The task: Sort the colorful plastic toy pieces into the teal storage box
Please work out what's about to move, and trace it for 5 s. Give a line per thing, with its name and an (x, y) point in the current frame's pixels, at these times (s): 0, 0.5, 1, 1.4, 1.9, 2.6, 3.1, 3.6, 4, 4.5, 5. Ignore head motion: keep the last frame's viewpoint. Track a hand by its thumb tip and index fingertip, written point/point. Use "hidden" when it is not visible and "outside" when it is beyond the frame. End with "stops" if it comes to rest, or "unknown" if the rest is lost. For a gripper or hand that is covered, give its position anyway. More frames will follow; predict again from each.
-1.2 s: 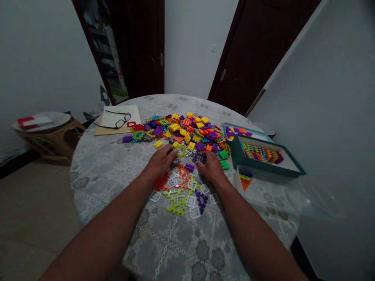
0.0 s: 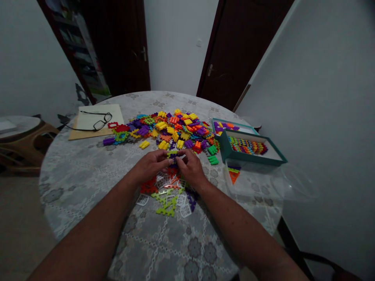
stack of green and purple flat toy pieces: (175, 155) (160, 148) (142, 141) (138, 138) (151, 144) (153, 146) (154, 147) stops
yellow ridged toy block: (164, 145) (164, 145) (164, 145) (164, 145) (175, 144) (185, 160) (184, 162) (178, 147) (185, 140) (230, 114) hidden
left hand: (175, 162)/(172, 160) (163, 151)/(162, 147) (145, 142)/(143, 136) (140, 141)/(139, 136) (150, 146)/(151, 141) (151, 148)/(152, 142) (152, 148)/(154, 144) stops
right hand: (177, 158)/(177, 155) (193, 153)/(190, 146) (182, 157)/(178, 153) (168, 148)/(167, 143) (174, 147)/(175, 142) (182, 166)/(178, 159) (184, 166)/(181, 162) (180, 150)/(178, 145) (185, 144)/(182, 137) (226, 121)/(226, 118) (225, 117)/(226, 115)

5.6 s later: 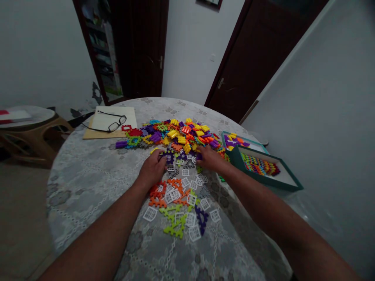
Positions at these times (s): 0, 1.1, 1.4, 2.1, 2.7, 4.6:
purple ridged toy block: (199, 156) (181, 156) (181, 156) (181, 156) (190, 158) hidden
right hand: (198, 162)/(197, 150) (182, 154)/(182, 151) (181, 154)/(183, 150) (184, 155)/(182, 151) (187, 162)/(186, 160) unknown

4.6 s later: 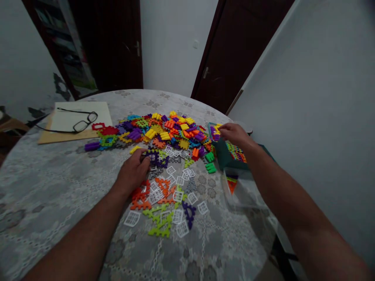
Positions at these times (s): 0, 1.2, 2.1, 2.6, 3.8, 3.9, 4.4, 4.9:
green ridged toy block: (211, 168) hidden (184, 175) (181, 184) (198, 161) (198, 161) hidden hidden
green ridged toy block: (210, 157) hidden hidden (203, 164) hidden hidden hidden hidden

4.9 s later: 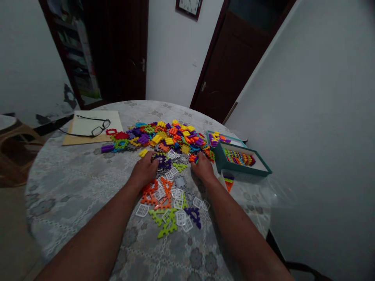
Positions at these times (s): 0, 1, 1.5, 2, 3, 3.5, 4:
stack of green and purple flat toy pieces: (159, 159) (159, 161) (159, 162) (159, 162) (159, 158) (161, 159) (173, 167)
green ridged toy block: hidden (210, 146) (232, 137) (222, 140) stops
green ridged toy block: hidden (210, 146) (232, 137) (223, 136) stops
orange ridged toy block: (193, 158) (202, 145) (215, 142) (225, 140) stops
gray square toy piece: hidden (185, 176) (185, 176) (185, 176) (190, 173) (192, 172) (195, 171)
bunch of orange, lime and white flat toy pieces: (164, 205) (164, 205) (164, 205) (164, 205) (170, 185) (179, 184) (179, 184)
left hand: (157, 160)/(158, 155) (156, 160)/(157, 156) (156, 161)/(154, 157) (156, 161)/(156, 157) (158, 159)/(157, 153) (162, 158)/(161, 154) (171, 168)/(173, 165)
right hand: (194, 163)/(197, 158) (201, 148)/(201, 146) (225, 131)/(228, 131) (227, 127)/(227, 126) (166, 208)/(160, 202) (195, 177)/(190, 169) (195, 173)/(192, 166)

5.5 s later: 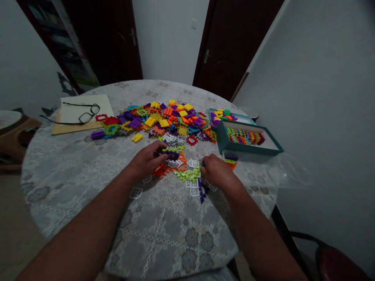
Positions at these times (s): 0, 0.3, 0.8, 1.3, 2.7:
stack of green and purple flat toy pieces: (171, 154) (163, 146) (156, 142) (169, 154) (168, 154)
gray square toy piece: (202, 163) (199, 159) (193, 154) (186, 149) hidden
left hand: (168, 156)/(168, 150) (162, 149)/(160, 144) (155, 144)/(153, 141) (162, 158)/(167, 153) (168, 160)/(168, 147)
right hand: (203, 168)/(203, 167) (200, 161)/(198, 158) (188, 148)/(184, 143) (187, 151)/(182, 149) (169, 160)/(171, 156)

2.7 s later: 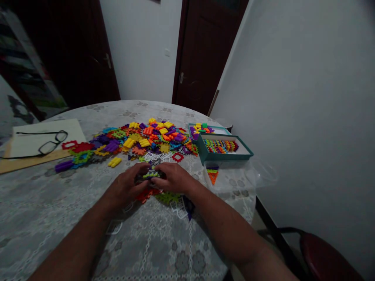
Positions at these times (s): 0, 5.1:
left hand: (151, 181)/(150, 168) (136, 170)/(139, 168)
right hand: (152, 182)/(154, 176) (200, 146)/(200, 149)

